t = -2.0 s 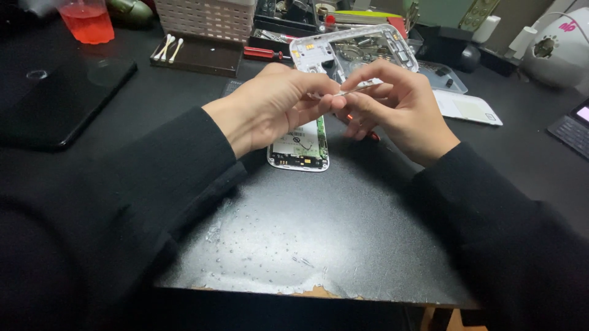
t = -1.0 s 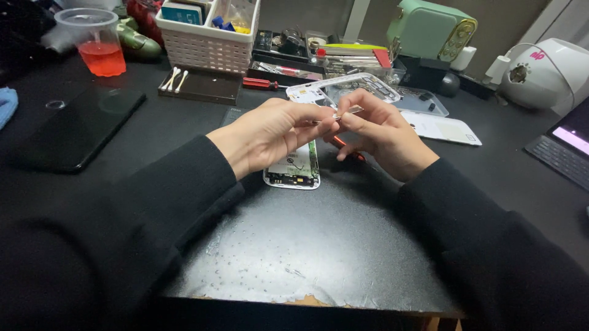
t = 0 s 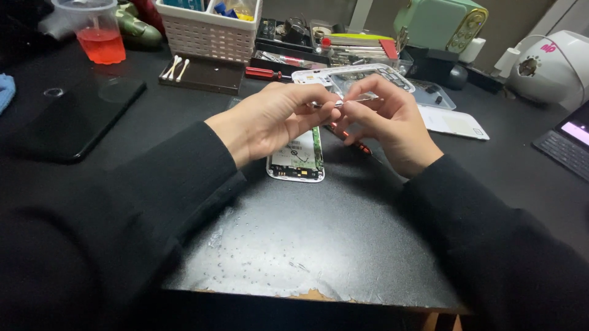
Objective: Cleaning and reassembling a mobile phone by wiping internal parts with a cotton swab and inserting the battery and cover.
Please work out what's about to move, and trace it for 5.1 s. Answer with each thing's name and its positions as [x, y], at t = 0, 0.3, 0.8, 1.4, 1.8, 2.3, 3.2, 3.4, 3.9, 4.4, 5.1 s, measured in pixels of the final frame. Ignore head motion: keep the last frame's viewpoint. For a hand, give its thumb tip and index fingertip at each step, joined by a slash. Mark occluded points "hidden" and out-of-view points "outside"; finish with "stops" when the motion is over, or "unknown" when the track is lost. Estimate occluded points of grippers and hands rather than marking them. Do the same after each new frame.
white plastic phone midframe: [352, 86] [355, 83] [347, 81] [357, 118] [361, 126] [363, 121] [366, 123] [367, 122] [368, 124] [370, 128] [374, 136]
left hand: [341, 100]/[334, 94] [339, 103]/[337, 99] [337, 99]/[336, 95] [352, 136]/[353, 130] [354, 151]/[356, 150] [354, 146]/[358, 144] [352, 135]/[351, 116] [353, 137]/[352, 116] [354, 138]/[350, 120] [357, 145]/[356, 124] [357, 154]/[360, 130]
right hand: [344, 106]/[344, 99] [343, 105]/[346, 101] [371, 87]/[347, 78] [338, 103]/[334, 96] [331, 116]/[327, 109] [343, 106]/[342, 104] [358, 98]/[355, 91] [355, 97]/[360, 89] [359, 94]/[354, 91] [357, 104]/[354, 104] [353, 111]/[352, 110]

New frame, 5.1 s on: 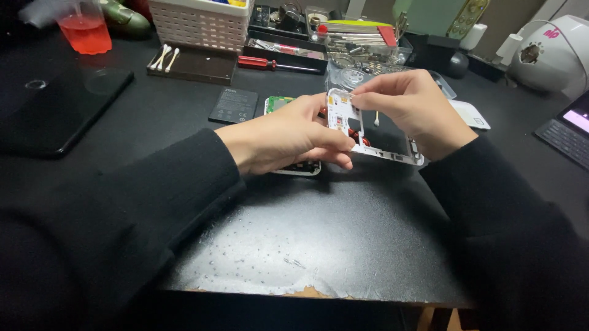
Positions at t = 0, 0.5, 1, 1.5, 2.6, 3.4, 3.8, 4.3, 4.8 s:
white plastic phone midframe: [373, 128] [372, 111] [368, 115] [368, 117] [371, 116] [371, 117] [373, 118] [367, 125] [362, 143]
left hand: [356, 146]/[358, 122] [354, 135]/[356, 113] [351, 131]/[351, 114] [351, 133]/[348, 113] [352, 136]/[354, 113] [353, 136]/[354, 112] [356, 137]/[359, 112] [347, 107]/[349, 108] [335, 113]/[335, 120]
right hand: [351, 101]/[349, 100] [362, 76]/[362, 80] [364, 76]/[366, 79] [370, 82]/[372, 83] [384, 86]/[368, 78] [362, 87]/[376, 66] [364, 87]/[378, 67] [354, 91]/[364, 72] [338, 114]/[348, 86]

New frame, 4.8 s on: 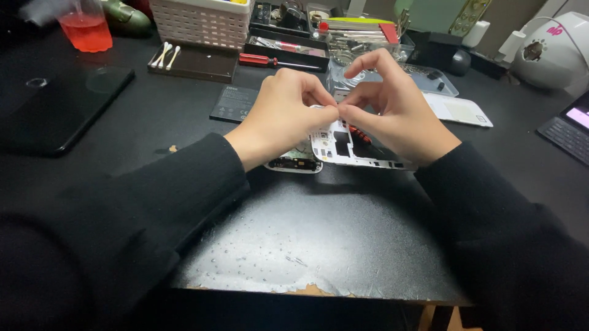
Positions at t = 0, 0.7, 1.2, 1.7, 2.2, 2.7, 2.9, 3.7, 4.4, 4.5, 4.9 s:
white plastic phone midframe: [363, 140] [354, 130] [334, 79] [338, 66] [340, 57] [334, 48] [332, 48] [338, 50] [316, 92] [305, 113] [295, 126]
left hand: [336, 110]/[336, 117] [330, 108]/[322, 113] [297, 71]/[286, 84] [301, 52]/[289, 66] [298, 33]/[283, 54] [316, 59]/[313, 23] [299, 48]/[303, 44] [300, 56]/[311, 31] [296, 53]/[296, 51] [291, 82]/[287, 81] [273, 105]/[264, 102]
right hand: [339, 111]/[349, 83] [344, 100]/[329, 108] [325, 99]/[324, 82] [339, 83]/[340, 81] [350, 83]/[349, 85] [360, 68]/[359, 75] [363, 67]/[361, 74] [375, 62]/[371, 71] [351, 76]/[334, 68] [337, 98]/[327, 98] [314, 104]/[320, 114]

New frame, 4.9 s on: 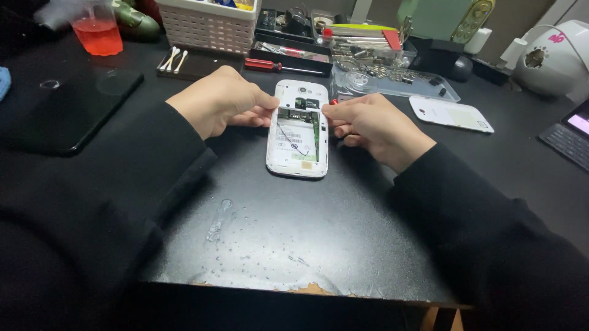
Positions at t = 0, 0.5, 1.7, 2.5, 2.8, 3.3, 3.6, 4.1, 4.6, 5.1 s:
white plastic phone midframe: [298, 129] [297, 131] [296, 135] [294, 140] [291, 142] [292, 141] [286, 150] [276, 157] [295, 114] [306, 90]
white phone body with green circuit board: [297, 138] [297, 138] [297, 138] [297, 138] [297, 138] [297, 138] [297, 138] [297, 138] [285, 112] [293, 91]
left hand: [277, 108]/[269, 105] [268, 112]/[263, 105] [272, 123]/[271, 107] [293, 111]/[286, 99] [286, 113]/[287, 98] [298, 99]/[281, 110] [288, 115]/[283, 111] [296, 111]/[282, 109] [281, 39]/[280, 47] [284, 57]/[285, 84]
right hand: [317, 107]/[322, 118] [315, 115]/[325, 117] [320, 124]/[320, 112] [293, 106]/[292, 105] [286, 109]/[296, 110] [287, 110]/[291, 113] [282, 94]/[286, 106] [262, 90]/[294, 78] [313, 71]/[308, 88] [330, 62]/[323, 87]

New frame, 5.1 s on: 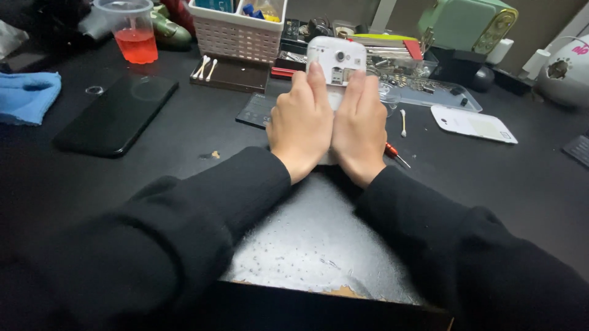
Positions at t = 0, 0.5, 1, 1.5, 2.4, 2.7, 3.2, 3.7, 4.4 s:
white plastic phone midframe: [334, 98] [329, 90] [342, 85] [350, 79] [315, 55] [307, 53] [308, 52] [297, 63] [313, 77]
white phone body with green circuit board: [334, 102] [334, 94] [350, 86] [359, 82] [324, 56] [314, 53] [314, 52] [302, 63] [319, 74]
left hand: [317, 68]/[313, 93] [308, 52]/[315, 81] [329, 66]/[314, 73] [352, 70]/[315, 68] [290, 40]/[297, 73] [287, 55]/[287, 62] [278, 33]/[295, 70] [260, 36]/[280, 57] [284, 43]/[300, 77]
right hand: [360, 73]/[349, 96] [370, 73]/[337, 86] [381, 67]/[354, 99] [378, 68]/[357, 99] [308, 93]/[309, 102] [310, 97]/[306, 102] [306, 101]/[301, 104] [300, 110]/[299, 117] [326, 72]/[297, 95]

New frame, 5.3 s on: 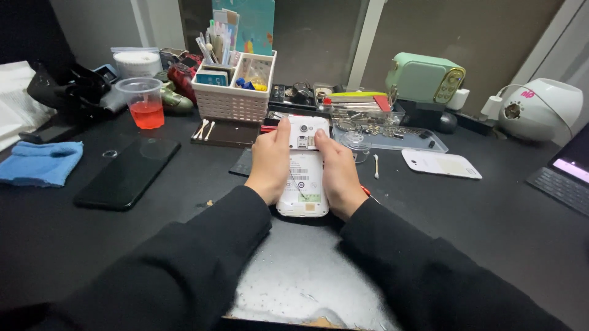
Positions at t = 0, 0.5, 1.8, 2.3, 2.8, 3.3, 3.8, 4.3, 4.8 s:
white plastic phone midframe: [303, 165] [309, 168] [282, 120] [296, 124] [310, 136] [307, 140] [289, 143] [298, 128] [308, 128]
white phone body with green circuit board: [303, 168] [309, 172] [284, 122] [298, 126] [310, 134] [307, 142] [287, 144] [296, 129] [305, 128]
left hand: [287, 122]/[300, 145] [295, 124]/[305, 145] [231, 96]/[227, 96] [300, 116]/[295, 104] [290, 117]/[295, 113] [301, 120]/[307, 124] [244, 102]/[255, 111] [254, 96]/[261, 105] [282, 100]/[282, 98]
right hand: [312, 130]/[300, 141] [321, 124]/[306, 130] [309, 145]/[300, 137] [316, 132]/[310, 129] [328, 123]/[324, 110] [303, 141]/[302, 124] [296, 150]/[289, 144] [321, 129]/[319, 124] [337, 117]/[334, 122]

